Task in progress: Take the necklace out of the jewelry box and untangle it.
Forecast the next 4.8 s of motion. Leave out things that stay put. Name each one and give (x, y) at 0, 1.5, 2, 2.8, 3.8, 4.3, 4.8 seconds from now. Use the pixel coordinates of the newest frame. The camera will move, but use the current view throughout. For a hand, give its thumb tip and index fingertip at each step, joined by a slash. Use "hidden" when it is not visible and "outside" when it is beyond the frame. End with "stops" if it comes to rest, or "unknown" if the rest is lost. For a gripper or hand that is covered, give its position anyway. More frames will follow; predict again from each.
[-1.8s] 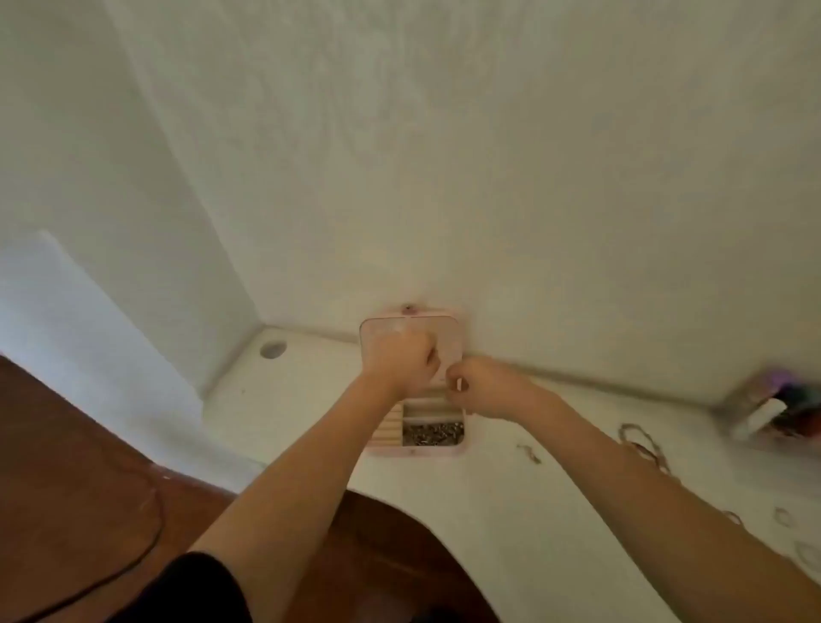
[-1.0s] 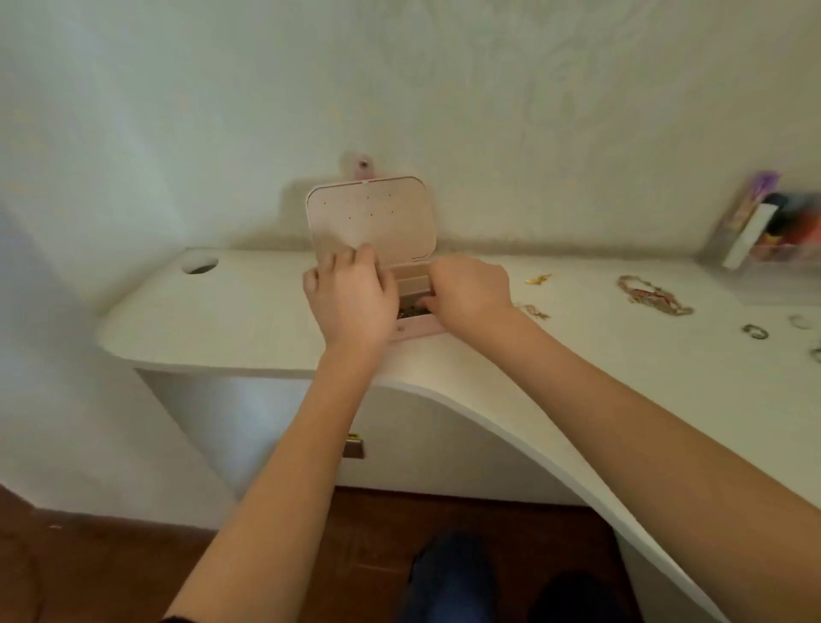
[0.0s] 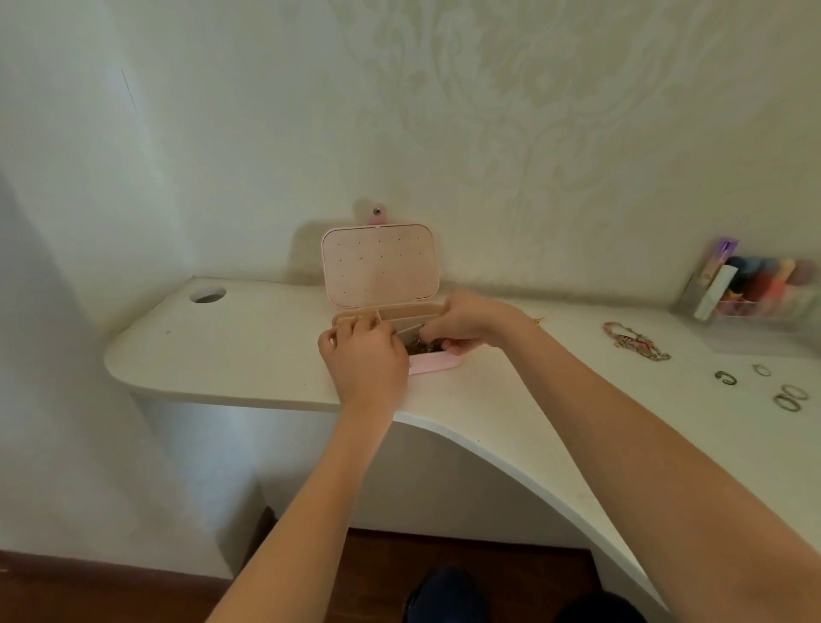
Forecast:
tangled bunch of necklaces: (425, 346) (653, 429) (661, 433) (664, 436) (665, 425) stops
beige jewelry box divider: (413, 328) (434, 338) (434, 338) (434, 338) (434, 338) (427, 331) (429, 338)
left hand: (383, 340)/(390, 352) (612, 397)/(636, 401) (619, 427)/(626, 425) (646, 437)/(652, 402) (488, 349)/(501, 333) (397, 325)/(410, 315) (398, 324)/(410, 320)
right hand: (427, 338)/(431, 336) (651, 408)/(636, 395) (670, 408)/(649, 400) (665, 416)/(651, 418) (550, 345)/(538, 368) (449, 326)/(430, 321) (452, 330)/(443, 330)

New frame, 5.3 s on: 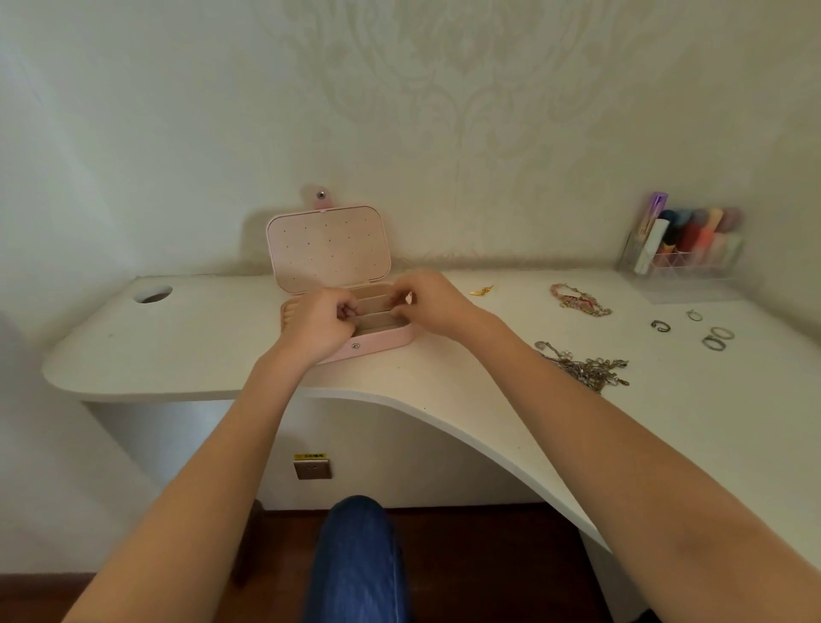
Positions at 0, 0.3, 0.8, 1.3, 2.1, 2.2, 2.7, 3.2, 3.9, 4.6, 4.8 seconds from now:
tangled bunch of necklaces: (589, 370) (589, 370) (589, 375) (598, 359) (581, 370) (582, 371) (593, 373) (592, 373) (547, 359) (505, 356) (505, 356)
gold necklace with pearls: hidden hidden hidden hidden hidden hidden (626, 315) (643, 314) (623, 298) (669, 344) (680, 347)
left hand: (352, 315)/(363, 311) (384, 303)/(400, 291) (563, 357)/(557, 356) (552, 294)/(550, 305) (572, 303)/(599, 304) (579, 307)/(605, 304) (595, 338)/(598, 304) (620, 330)/(621, 322) (523, 267)/(537, 291) (626, 333)/(623, 299) (673, 320)/(682, 313)
right hand: (402, 311)/(390, 306) (521, 292)/(509, 290) (581, 369)/(587, 365) (600, 315)/(599, 315) (563, 321)/(562, 334) (566, 318)/(566, 334) (619, 298)/(616, 307) (648, 282)/(645, 292) (640, 288)/(637, 303) (636, 287)/(629, 294) (684, 263)/(676, 267)

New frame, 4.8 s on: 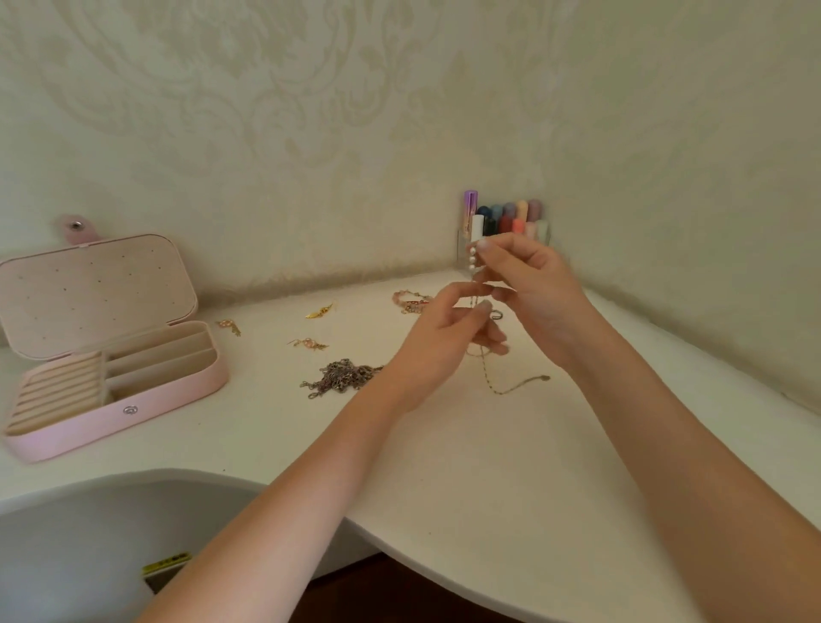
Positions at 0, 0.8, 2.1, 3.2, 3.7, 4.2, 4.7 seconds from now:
tangled bunch of necklaces: (341, 376) (341, 376) (346, 376) (329, 369) (323, 373) (334, 367) (323, 359)
gold necklace with pearls: (481, 328) (541, 345) (551, 343) stops
thin silver pendant necklace: hidden hidden hidden (356, 328) (347, 340) (384, 313) (404, 308)
left hand: (485, 303)/(493, 295) (471, 348)/(482, 350) (342, 378)/(350, 365) (331, 322)/(327, 333) (326, 336)/(333, 335) (322, 357)/(335, 349) (319, 350)/(326, 341)
right hand: (475, 243)/(468, 248) (606, 329)/(604, 320) (370, 368)/(368, 337) (363, 305)/(352, 298) (373, 333)/(358, 345) (446, 278)/(445, 272) (495, 277)/(499, 261)

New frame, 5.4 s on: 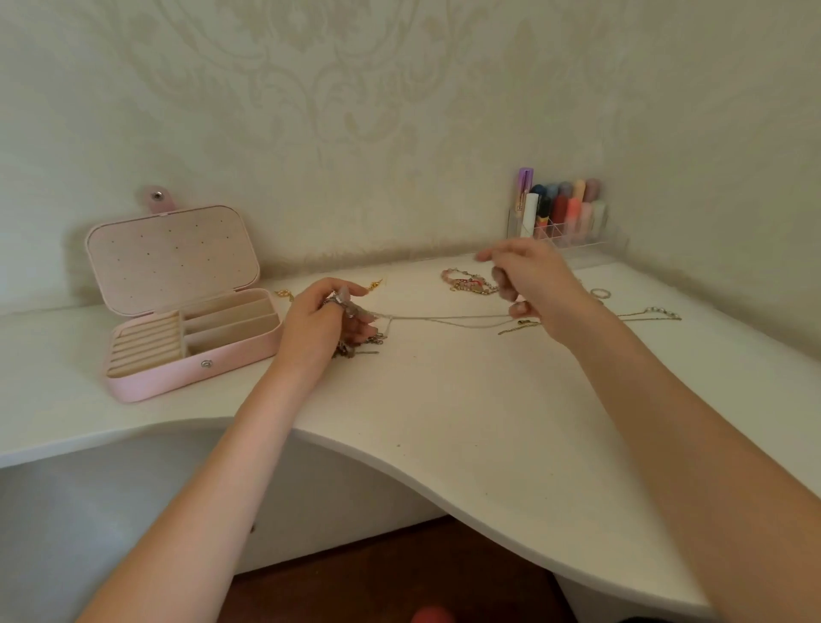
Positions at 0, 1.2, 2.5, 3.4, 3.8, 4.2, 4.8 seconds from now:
tangled bunch of necklaces: (353, 328) (370, 320) (331, 346) stops
thin silver pendant necklace: (449, 319) (442, 303) (461, 348) (454, 347) (458, 334) (537, 287) (613, 336)
left hand: (342, 291)/(364, 294) (378, 307)/(385, 301) (304, 288)/(304, 292) (457, 305)/(455, 279) (458, 299)/(469, 310) (480, 316)/(482, 316) (510, 340)/(527, 339)
right hand: (494, 259)/(475, 259) (448, 259)/(447, 265) (448, 272)/(454, 282) (451, 301)/(456, 286) (485, 265)/(475, 265) (598, 245)/(595, 244) (701, 316)/(695, 313)

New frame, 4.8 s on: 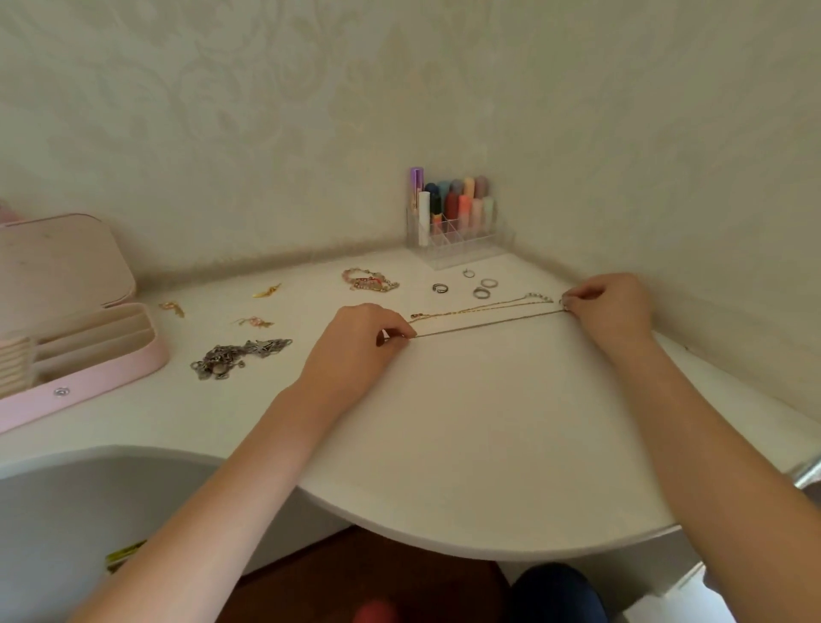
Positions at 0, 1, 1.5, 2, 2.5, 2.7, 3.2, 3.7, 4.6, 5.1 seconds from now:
tangled bunch of necklaces: (235, 357) (235, 357) (263, 347) (231, 355) (265, 344) (265, 344) (280, 343) (249, 349) (239, 345) (238, 358)
thin necklace with dark pendant: hidden hidden hidden hidden (270, 286) (294, 278) (320, 289) (317, 330) (289, 302) (289, 339)
left hand: (399, 334)/(415, 332) (386, 344)/(400, 328) (242, 348)/(253, 319) (196, 381)/(208, 357) (263, 298)/(265, 292) (273, 296)/(275, 304) (288, 310)/(287, 317) (181, 287)/(207, 293) (209, 268)/(221, 304) (228, 267)/(250, 322)
right hand: (567, 297)/(564, 295) (584, 312)/(583, 304) (383, 292)/(363, 283) (223, 361)/(214, 351) (279, 268)/(266, 271) (322, 249)/(309, 251) (358, 255)/(342, 250) (315, 286)/(306, 300) (317, 274)/(314, 276) (244, 291)/(258, 337)

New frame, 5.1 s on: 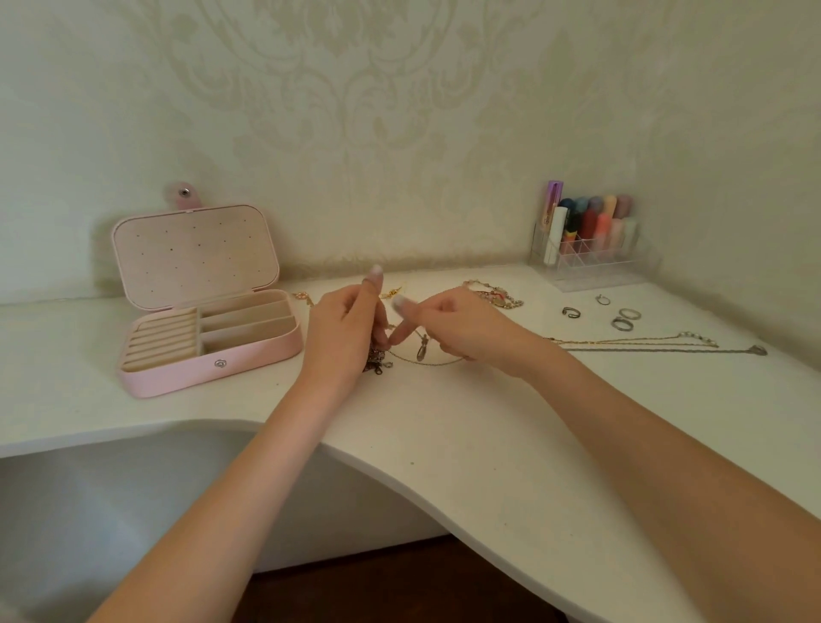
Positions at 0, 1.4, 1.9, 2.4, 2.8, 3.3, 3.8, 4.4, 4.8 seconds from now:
tangled bunch of necklaces: (377, 358) (371, 374) stops
thin necklace with dark pendant: (422, 346) (409, 343) (404, 339) (439, 342) (437, 329) (419, 305) (462, 285) (662, 377) (659, 374)
left hand: (375, 266)/(385, 323) (386, 304)/(383, 300) (392, 309)/(394, 310) (436, 331)/(429, 300) (410, 311)/(426, 323) (368, 291)/(378, 306) (419, 294)/(423, 315) (614, 385)/(576, 397) (559, 375)/(582, 377)
right hand: (390, 292)/(391, 340) (387, 342)/(391, 338) (411, 303)/(416, 314) (415, 280)/(419, 303) (424, 266)/(428, 284) (471, 308)/(458, 287) (526, 253)/(533, 236) (726, 363)/(734, 359) (752, 370)/(747, 366)

